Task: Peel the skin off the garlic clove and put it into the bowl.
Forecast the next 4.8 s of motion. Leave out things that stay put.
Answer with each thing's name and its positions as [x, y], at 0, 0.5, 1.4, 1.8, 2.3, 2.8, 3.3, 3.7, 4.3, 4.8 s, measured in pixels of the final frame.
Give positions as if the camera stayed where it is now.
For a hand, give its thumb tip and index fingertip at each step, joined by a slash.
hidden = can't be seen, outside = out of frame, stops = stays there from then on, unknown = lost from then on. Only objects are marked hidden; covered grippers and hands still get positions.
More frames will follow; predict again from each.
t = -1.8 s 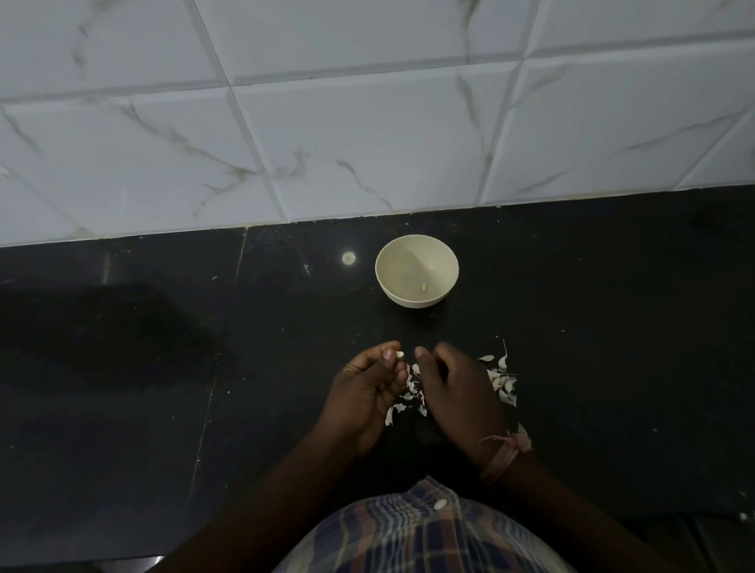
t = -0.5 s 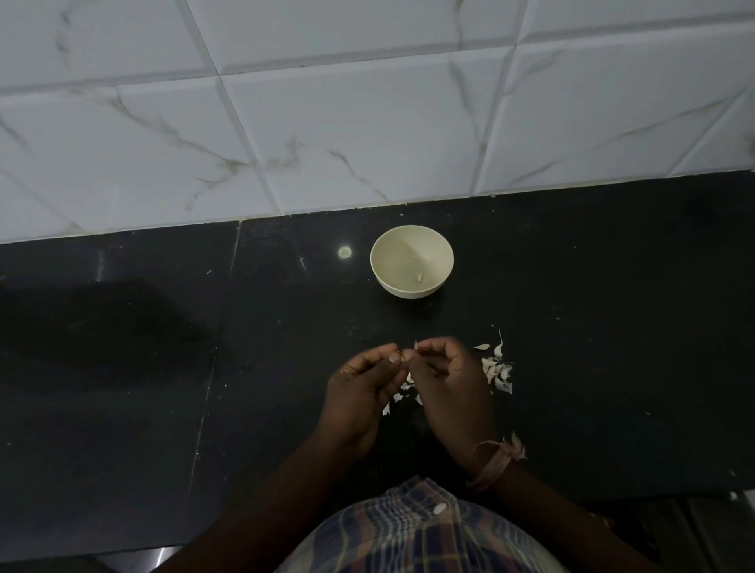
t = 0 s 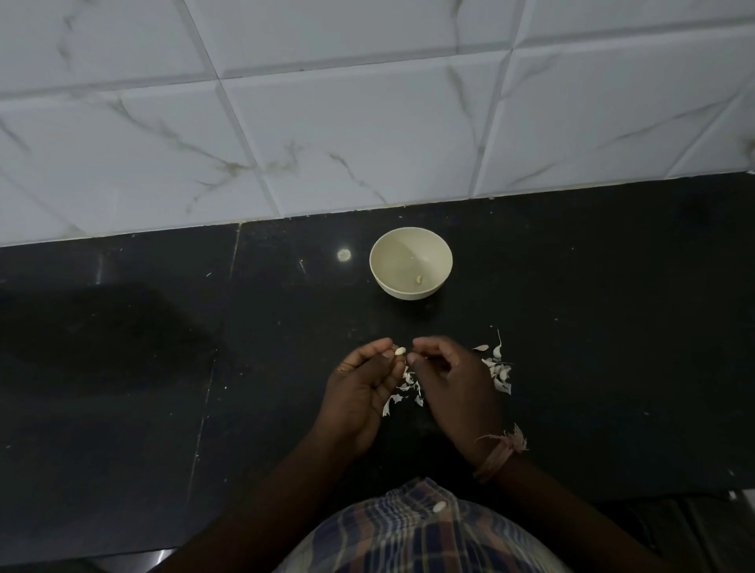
small peeled garlic clove: [400, 351] [408, 346] [408, 286] [414, 267] [416, 274] [418, 281] stops
garlic clove with long thin stem: hidden hidden hidden hidden hidden hidden hidden [448, 346] [430, 352] [428, 360]
left hand: [391, 359]/[393, 346] [403, 353]/[405, 342] [401, 289]/[408, 291] [390, 279]/[394, 276] [379, 280]/[385, 271] [408, 335]/[419, 337] [432, 371]/[446, 371] [446, 352]/[454, 346] [425, 356]/[430, 346] [422, 363]/[432, 359]
right hand: [414, 356]/[412, 340] [411, 352]/[405, 338] [413, 287]/[409, 286] [423, 265]/[413, 268] [427, 266]/[412, 265] [477, 334]/[471, 333] [466, 363]/[464, 367] [454, 344]/[446, 344] [434, 352]/[429, 351] [429, 361]/[424, 364]

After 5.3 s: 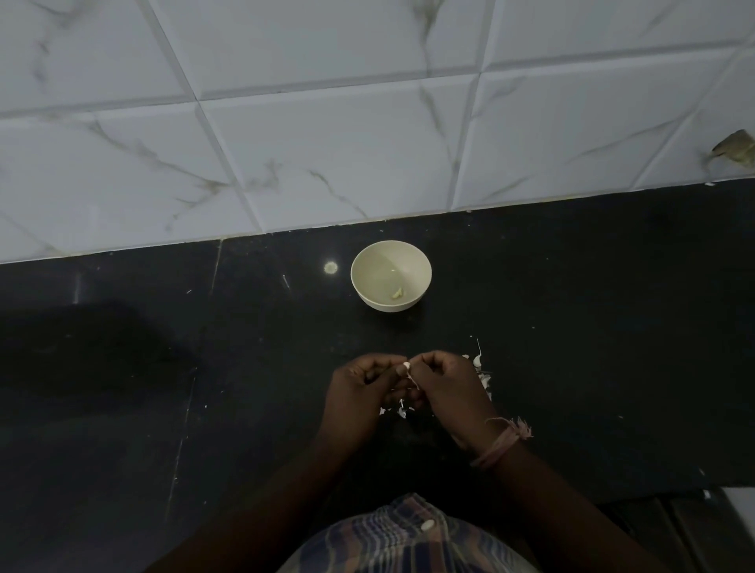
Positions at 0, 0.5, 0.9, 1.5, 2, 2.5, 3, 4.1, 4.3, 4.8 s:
garlic clove with long thin stem: [407, 366] [391, 358] [395, 365] [400, 374] stops
left hand: [401, 369]/[406, 365] [389, 365]/[394, 355] [394, 375]/[400, 360] [396, 377]/[397, 369] [393, 376]/[396, 369] [395, 373]/[397, 366] [402, 375]/[409, 370] stops

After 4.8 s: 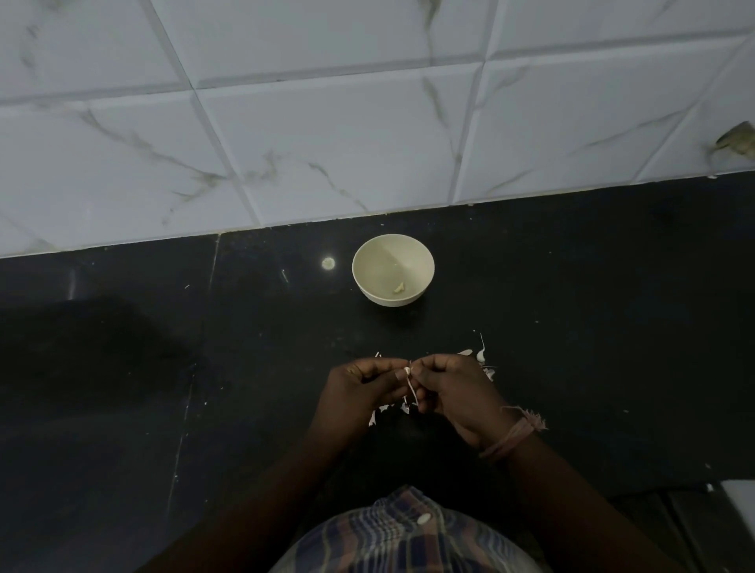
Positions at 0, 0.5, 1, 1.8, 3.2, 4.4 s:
left hand: [403, 375]/[411, 367] [403, 373]/[406, 364] [395, 373]/[408, 366] [398, 366]/[399, 362] [404, 368]/[413, 363] [404, 385]/[411, 385]
right hand: [414, 369]/[407, 376] [417, 368]/[407, 376] [414, 360]/[406, 365] [406, 363]/[402, 365] [435, 361]/[424, 364] [406, 372]/[405, 375]

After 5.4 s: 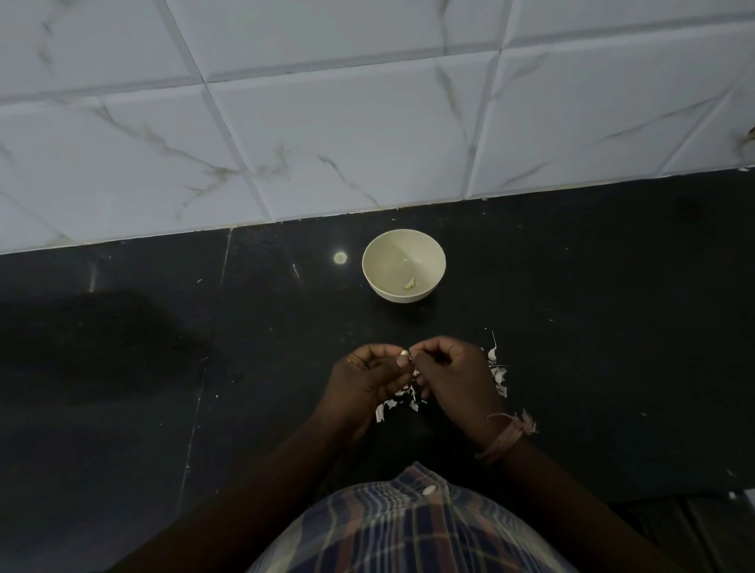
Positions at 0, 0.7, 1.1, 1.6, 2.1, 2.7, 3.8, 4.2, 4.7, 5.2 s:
left hand: [407, 362]/[405, 355] [408, 360]/[412, 355] [406, 362]/[411, 356] [407, 354]/[416, 348] [405, 356]/[410, 352] [403, 356]/[407, 349] [406, 353]/[413, 346] [412, 352]/[415, 343] [402, 349]/[409, 340] [398, 350]/[406, 342]
right hand: [416, 352]/[411, 355] [411, 353]/[413, 356] [408, 355]/[411, 359] [415, 348]/[413, 353] [443, 352]/[432, 365] [415, 350]/[410, 352] [417, 348]/[412, 355] [421, 345]/[414, 356] [419, 347]/[410, 357] [429, 353]/[418, 352]

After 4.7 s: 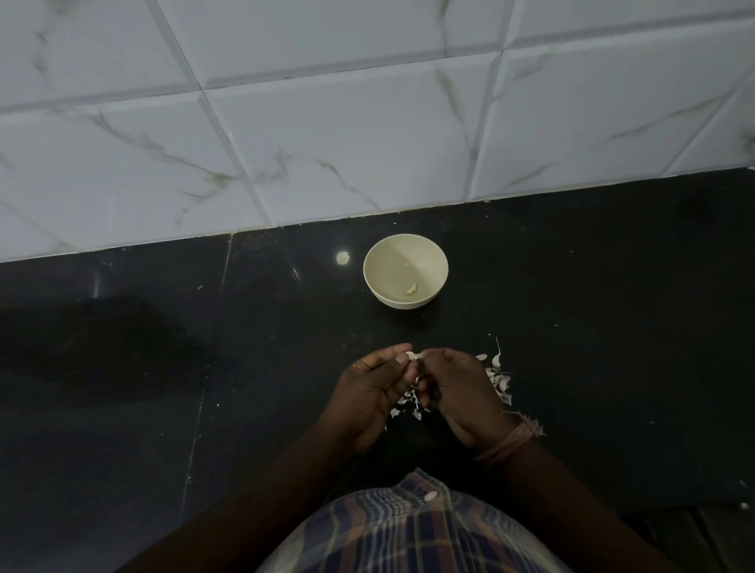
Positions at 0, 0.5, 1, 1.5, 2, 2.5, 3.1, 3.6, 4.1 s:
garlic clove with long thin stem: [412, 356] [407, 356] [404, 355] [411, 359] [414, 360] [418, 357] [418, 364] [413, 366] [415, 375]
left hand: [404, 359]/[411, 349] [400, 359]/[408, 351] [400, 359]/[404, 352] [404, 361]/[415, 357] [409, 362]/[417, 360] [410, 364]/[418, 365] [415, 367]/[417, 366] [409, 370]/[421, 367] [412, 377]/[422, 375]
right hand: [422, 356]/[412, 367] [432, 361]/[420, 361] [410, 360]/[408, 356] [414, 361]/[411, 362] [418, 364]/[414, 362] [415, 363]/[414, 361] [420, 368]/[414, 367] [447, 367]/[443, 365] [474, 367]/[465, 361]

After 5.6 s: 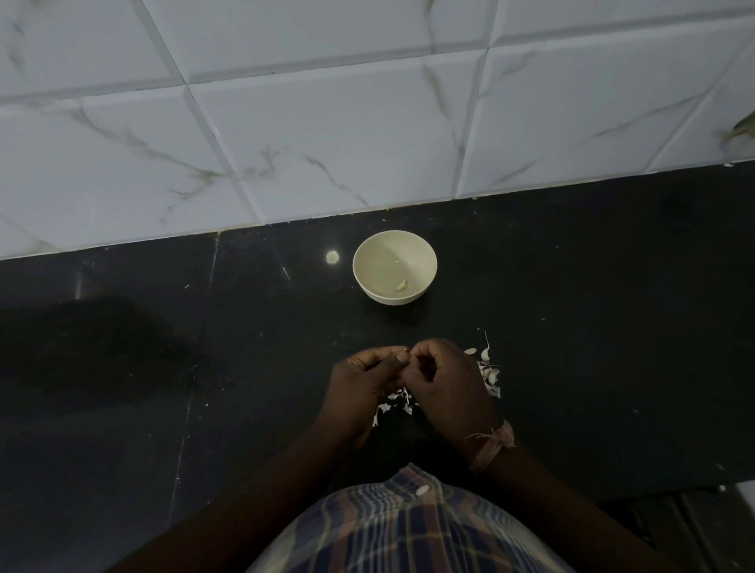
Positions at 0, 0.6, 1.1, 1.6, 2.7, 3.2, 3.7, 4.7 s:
right hand: [408, 364]/[411, 364] [408, 369]/[413, 368] [409, 362]/[411, 366] [417, 353]/[412, 353] [413, 361]/[406, 366] [416, 347]/[409, 353] [417, 351]/[409, 352] [402, 360]/[404, 361]

